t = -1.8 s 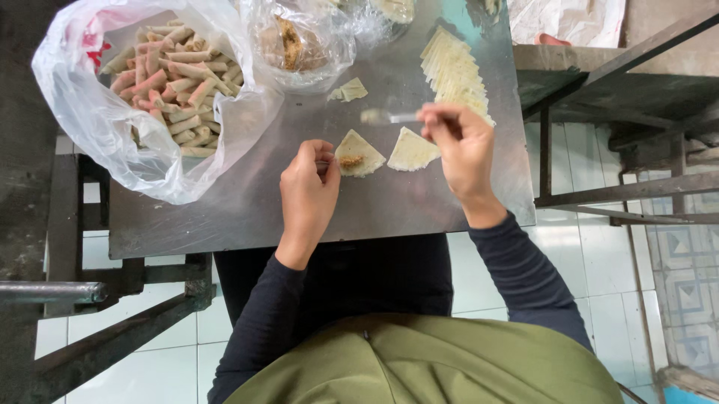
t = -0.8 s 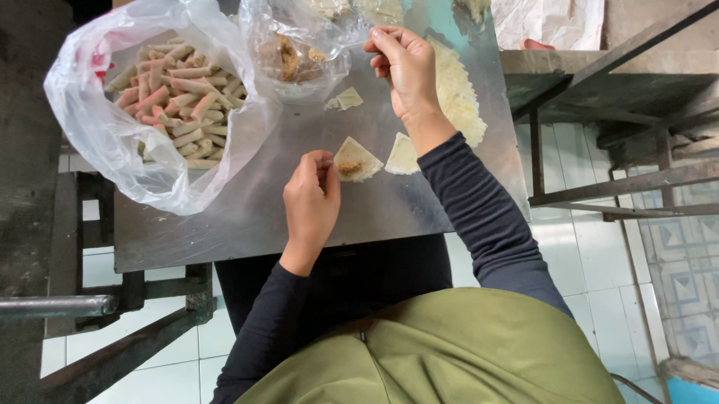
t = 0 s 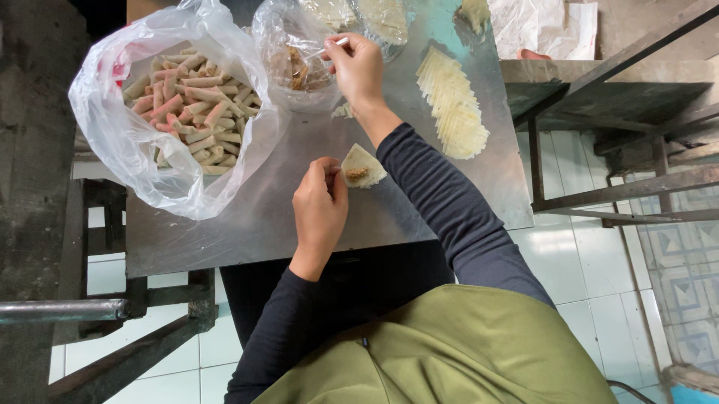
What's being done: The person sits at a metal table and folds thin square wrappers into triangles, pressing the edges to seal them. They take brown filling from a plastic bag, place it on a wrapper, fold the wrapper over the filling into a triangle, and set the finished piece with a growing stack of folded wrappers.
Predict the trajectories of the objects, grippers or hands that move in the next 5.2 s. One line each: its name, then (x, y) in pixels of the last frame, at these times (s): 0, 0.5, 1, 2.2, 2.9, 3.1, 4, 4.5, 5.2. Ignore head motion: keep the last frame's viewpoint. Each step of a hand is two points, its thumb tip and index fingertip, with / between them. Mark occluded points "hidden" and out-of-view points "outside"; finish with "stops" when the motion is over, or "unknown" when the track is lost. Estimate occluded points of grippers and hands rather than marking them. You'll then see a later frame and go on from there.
small metal spoon: (322, 53) (327, 49) (352, 57) (437, 150) hidden hidden hidden hidden hidden
left hand: (339, 173)/(334, 164) (336, 173)/(330, 162) (334, 172)/(328, 164) (330, 171)/(324, 163) (349, 173)/(347, 162) (353, 174)/(350, 168) (349, 180)/(351, 177) (352, 161)/(349, 162) (351, 162)/(342, 158)
right hand: (326, 39)/(324, 40) (348, 35)/(343, 36) (387, 46)/(381, 44) (472, 142)/(471, 139) (378, 131)/(382, 120) (381, 173)/(388, 165) (371, 177)/(363, 163) (363, 160)/(360, 155) (359, 163)/(369, 154)

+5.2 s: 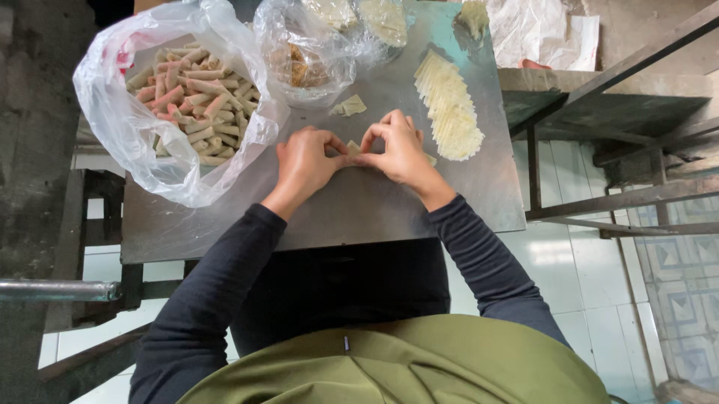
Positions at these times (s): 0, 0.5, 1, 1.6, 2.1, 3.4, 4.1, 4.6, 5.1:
pale triangular pastry wrapper: (353, 155) (351, 151) (351, 151) (347, 140) (344, 159) hidden hidden hidden hidden
pale triangular pastry wrapper: (429, 159) (429, 159) (429, 159) (429, 159) (411, 160) (421, 160) (425, 154) (422, 151) (418, 151)
left hand: (348, 161)/(340, 157) (346, 154)/(339, 152) (344, 151)/(340, 150) (339, 133)/(332, 126) (348, 148)/(340, 140) (384, 172)/(379, 170) (392, 170)/(397, 168) (392, 161)/(390, 165) (395, 164)/(387, 166)
right hand: (356, 162)/(367, 154) (357, 155)/(364, 151) (359, 152)/(363, 149) (355, 132)/(360, 130) (429, 159)/(430, 151) (426, 162)/(427, 159) (414, 167)/(412, 157) (410, 164)/(407, 158) (406, 165)/(411, 155)

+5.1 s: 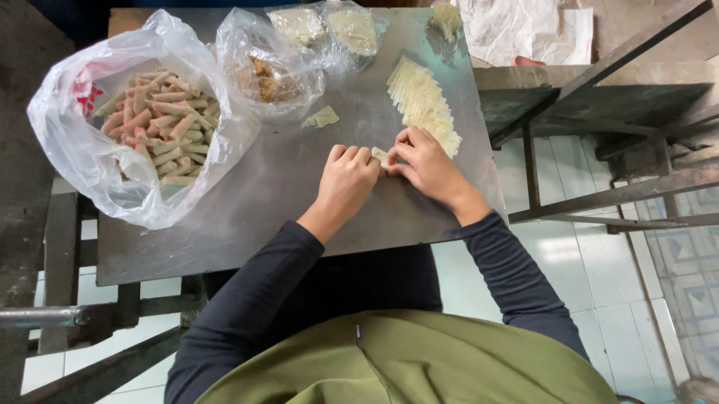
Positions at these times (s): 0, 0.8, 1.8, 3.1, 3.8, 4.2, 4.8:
small metal spoon: hidden hidden hidden hidden hidden (287, 68) (364, 121)
pale triangular pastry wrapper: (381, 160) (378, 152) (357, 105) hidden hidden hidden hidden
pale triangular pastry wrapper: hidden hidden (433, 157) (354, 172) stops
left hand: (380, 171)/(371, 173) (372, 155)/(365, 156) (341, 112)/(331, 118) (336, 155)/(329, 144) (343, 182)/(335, 158) (342, 176)/(337, 163) (335, 179)/(329, 165)
right hand: (391, 171)/(394, 161) (383, 155)/(389, 150) (422, 170)/(429, 157) (319, 94)/(314, 80) (279, 66)/(274, 63) (293, 52)/(288, 55) (398, 105)/(388, 108)

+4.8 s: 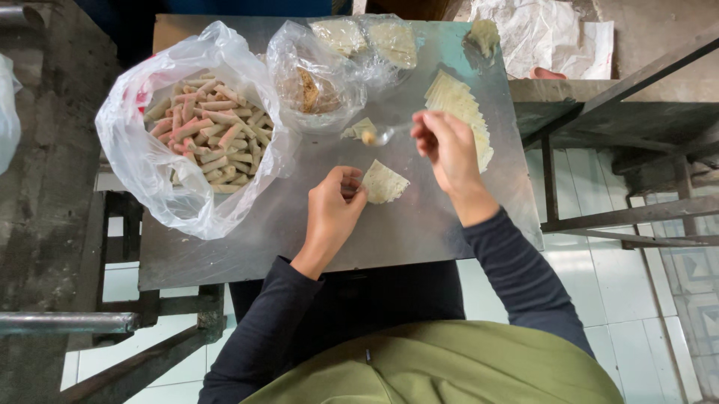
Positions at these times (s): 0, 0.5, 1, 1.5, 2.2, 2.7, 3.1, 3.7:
small metal spoon: (394, 131) (397, 179) (404, 170) hidden hidden hidden hidden hidden
pale triangular pastry wrapper: (383, 183) (378, 182) (380, 183) (383, 183) (378, 182) (376, 178) (377, 174) (372, 170)
left hand: (364, 189)/(358, 174) (362, 188)/(354, 171) (364, 186)/(356, 172) (370, 190)/(367, 182) (367, 203)/(372, 194) (364, 200)/(370, 193) (368, 180)/(366, 176) (372, 176)/(364, 173)
right hand: (430, 117)/(418, 120) (425, 173)/(417, 172) (435, 159)/(426, 158) (357, 87)/(368, 53) (391, 188)/(399, 178) (389, 196)/(381, 180) (382, 177)/(385, 168) (380, 176)/(387, 171)

